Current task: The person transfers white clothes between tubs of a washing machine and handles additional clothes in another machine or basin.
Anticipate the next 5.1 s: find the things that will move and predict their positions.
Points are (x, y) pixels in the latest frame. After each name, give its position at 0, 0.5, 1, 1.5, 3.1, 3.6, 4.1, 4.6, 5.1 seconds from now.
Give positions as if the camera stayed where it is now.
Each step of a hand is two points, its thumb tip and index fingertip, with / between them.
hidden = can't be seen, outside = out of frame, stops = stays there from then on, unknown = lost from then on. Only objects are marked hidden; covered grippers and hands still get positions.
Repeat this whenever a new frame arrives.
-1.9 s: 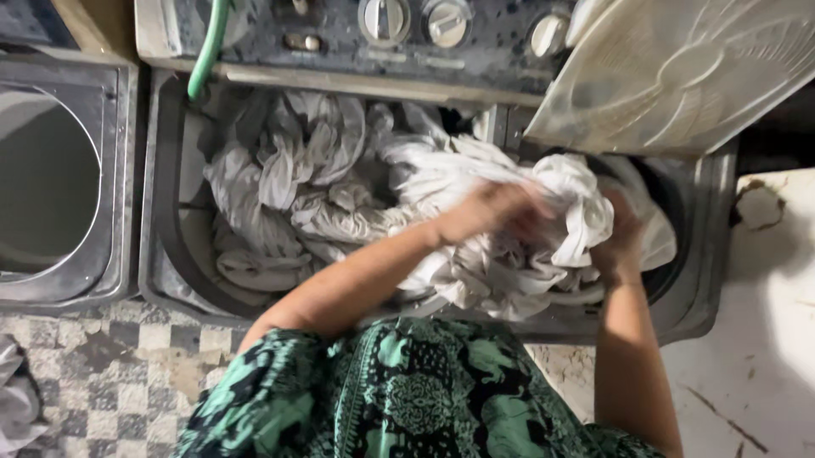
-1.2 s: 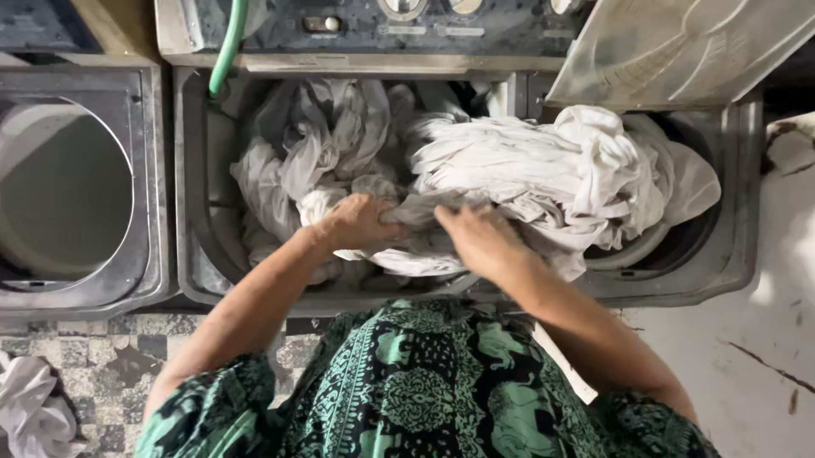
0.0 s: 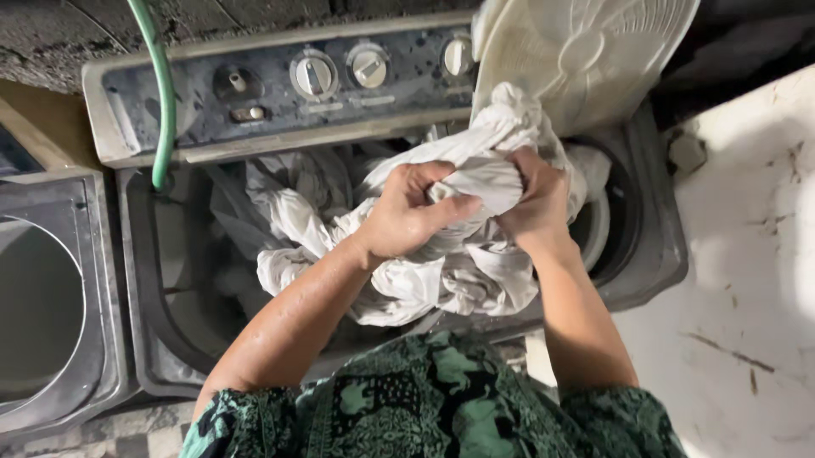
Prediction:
bundle of wet white laundry: (465, 216) (448, 214) (455, 208) (458, 228) (463, 221) (468, 210) (456, 202) (444, 211) (450, 197)
left hand: (469, 200)/(476, 190) (317, 223)/(308, 212) (438, 234)/(420, 236) (426, 280)/(423, 269) outside/(17, 129) (348, 188)/(323, 155) (341, 144)/(336, 128) (175, 209)/(157, 218) (356, 221)/(369, 240)
right hand: (473, 186)/(494, 159) (485, 205)/(499, 186) (401, 194)/(404, 149) (443, 193)/(443, 193) (534, 152)/(543, 124) (767, 85)/(744, 97) (555, 179)/(594, 142) (550, 186)/(566, 173) (443, 255)/(465, 219)

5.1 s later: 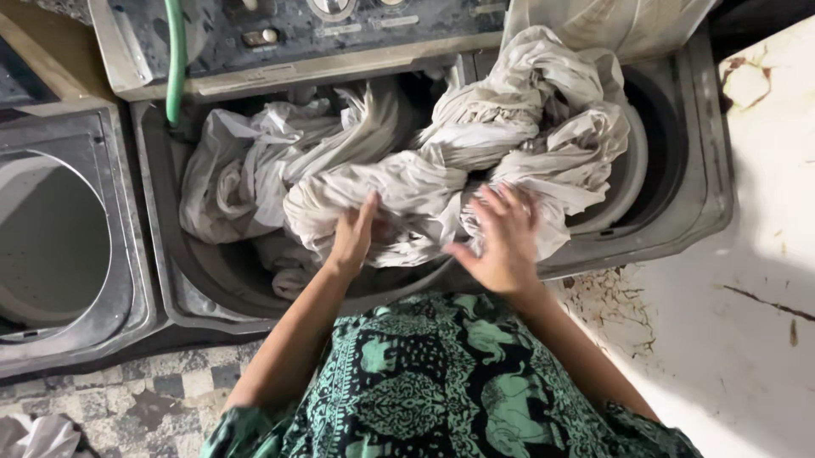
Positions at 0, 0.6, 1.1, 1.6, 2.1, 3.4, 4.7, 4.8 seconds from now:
bundle of wet white laundry: (471, 172) (446, 149) (458, 152) (455, 151) (435, 163) (421, 182) (465, 191) (465, 194)
left hand: (368, 193)/(381, 214) (409, 192)/(395, 177) (317, 264)/(328, 258) (300, 210)/(265, 182) (432, 230)/(428, 215) (407, 218)/(421, 232) (381, 172)/(345, 164) (384, 190)/(357, 179)
right hand: (460, 234)/(486, 197) (461, 146)/(477, 156) (442, 205)/(444, 170) (515, 163)/(515, 168) (564, 174)/(550, 182) (374, 205)/(377, 202) (419, 148)/(406, 113) (406, 142)/(382, 108)

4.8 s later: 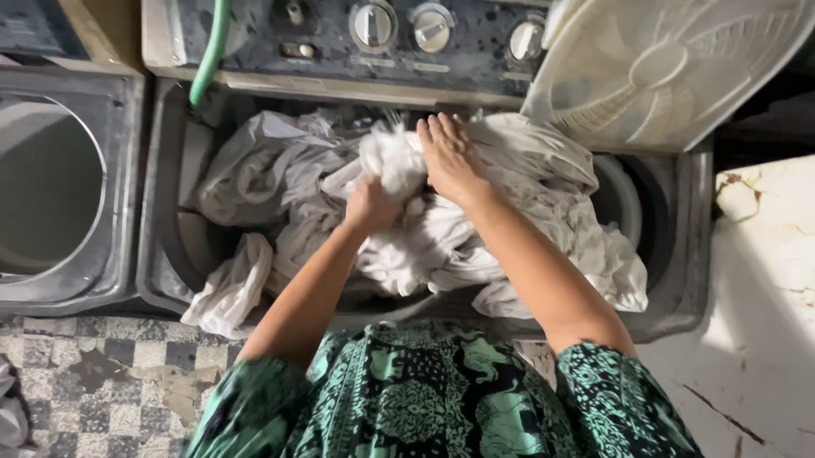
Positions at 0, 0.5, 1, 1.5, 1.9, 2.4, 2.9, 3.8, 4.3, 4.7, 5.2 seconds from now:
bundle of wet white laundry: (484, 216) (443, 197) (528, 176) (527, 159) (517, 171) (503, 203) (510, 204) (478, 204) (497, 200) (509, 191) (527, 221)
left hand: (405, 198)/(380, 182) (401, 229)/(381, 191) (484, 192)/(467, 137) (456, 207)/(435, 175) (547, 216)/(514, 211) (369, 185)/(364, 200) (401, 237)/(412, 247) (575, 228)/(560, 235) (390, 222)/(382, 235) (431, 208)/(438, 217) (564, 168)/(565, 177)
right hand: (439, 157)/(425, 120) (491, 176)/(481, 166) (640, 142)/(650, 126) (603, 80)/(647, 102) (675, 105)/(689, 100) (630, 212)/(658, 208) (374, 192)/(394, 153) (585, 175)/(591, 171) (589, 181)/(586, 176) (512, 204)/(527, 156) (624, 193)/(654, 176)

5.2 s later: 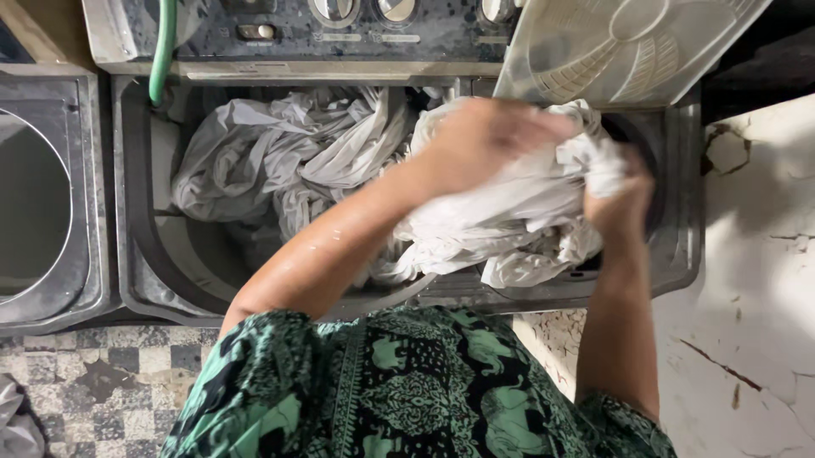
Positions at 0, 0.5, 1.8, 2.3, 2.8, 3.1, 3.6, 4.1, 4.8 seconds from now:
bundle of wet white laundry: (503, 204) (516, 180) (483, 203) (519, 196) (495, 188) (530, 181) (505, 177) (508, 184) (500, 189)
greyish-white wet cloth: (287, 153) (287, 153) (287, 153) (287, 153) (282, 157) (314, 148) (337, 116) (337, 116) (275, 166)
left hand: (531, 146)/(533, 155) (394, 188)/(395, 179) (375, 233)/(361, 192) (493, 204)/(500, 193) (412, 151)/(381, 139) (377, 180)/(378, 190) (137, 142)/(174, 123) (465, 179)/(459, 176) (373, 200)/(355, 141)
right hand: (599, 166)/(627, 147) (400, 169)/(397, 143) (518, 160)/(528, 143) (469, 205)/(487, 163) (547, 162)/(559, 141) (481, 177)/(475, 172) (694, 136)/(708, 134) (411, 232)/(457, 165) (570, 181)/(680, 189)

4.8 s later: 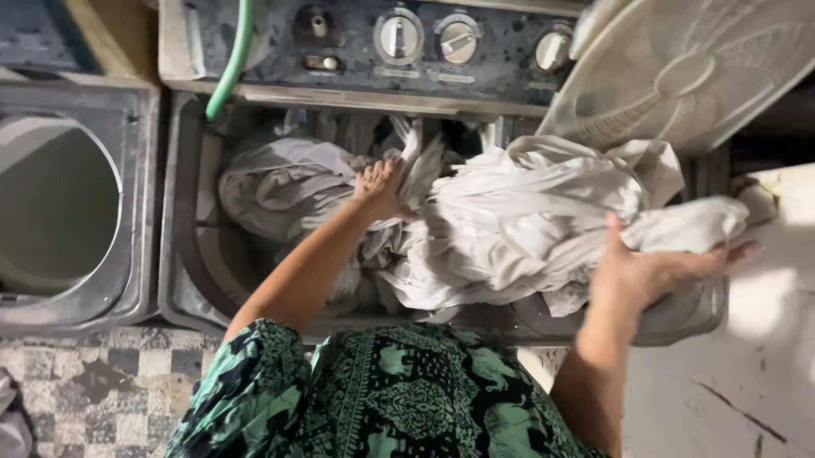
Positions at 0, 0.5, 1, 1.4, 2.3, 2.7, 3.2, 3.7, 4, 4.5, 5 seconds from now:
bundle of wet white laundry: (541, 223) (568, 215) (548, 227) (548, 215) (537, 210) (556, 204) (539, 202) (552, 211) (549, 213) (559, 207) (523, 209)
greyish-white wet cloth: (325, 178) (352, 179) (334, 170) (342, 152) stops
left hand: (410, 219)/(399, 161) (365, 214)/(353, 196) (286, 174)/(276, 134) (407, 208)/(412, 205) (267, 102)/(262, 79) (267, 161)/(241, 145) (372, 202)/(368, 180) (439, 265)/(438, 240) (526, 234)/(536, 215) (655, 228)/(666, 187) (413, 183)/(401, 217)
right hand: (614, 222)/(731, 243) (454, 213)/(455, 196) (482, 242)/(477, 250) (475, 247)/(478, 203) (540, 236)/(567, 211) (477, 224)/(477, 194) (449, 207)/(441, 158) (471, 247)/(476, 251) (579, 215)/(586, 232) (633, 229)/(609, 222) (606, 250)/(614, 237)

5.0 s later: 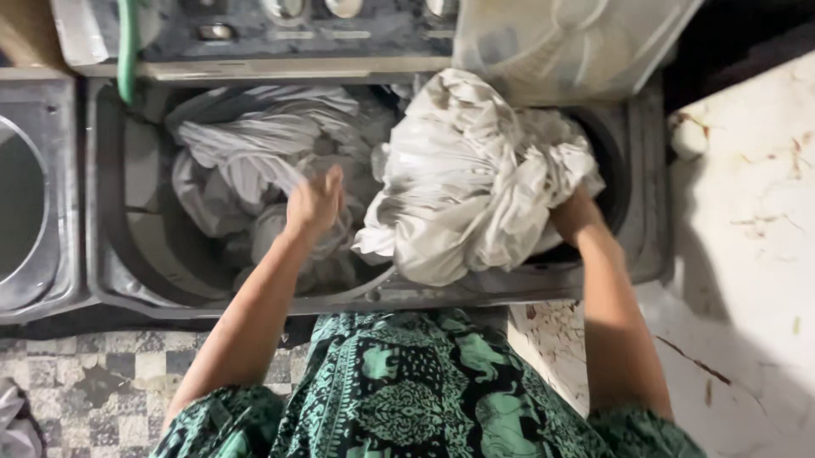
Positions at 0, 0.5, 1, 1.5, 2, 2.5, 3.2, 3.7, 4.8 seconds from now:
bundle of wet white laundry: (471, 178) (497, 172) (495, 166) (491, 159) (508, 165) (498, 164) (540, 163) (524, 167) (529, 172)
left hand: (342, 167)/(339, 204) (411, 165)/(433, 180) (386, 157)/(398, 161) (355, 121)/(390, 128) (375, 126)/(404, 123) (396, 160)/(409, 155) (456, 211)/(450, 157) (506, 186)/(506, 175) (510, 223)/(515, 210)
right hand: (555, 208)/(563, 194) (390, 206)/(393, 146) (385, 207)/(413, 147) (392, 180)/(410, 142) (405, 180)/(432, 130) (523, 181)/(528, 171) (577, 213)/(619, 196) (524, 212)/(533, 210) (534, 210)/(549, 195)

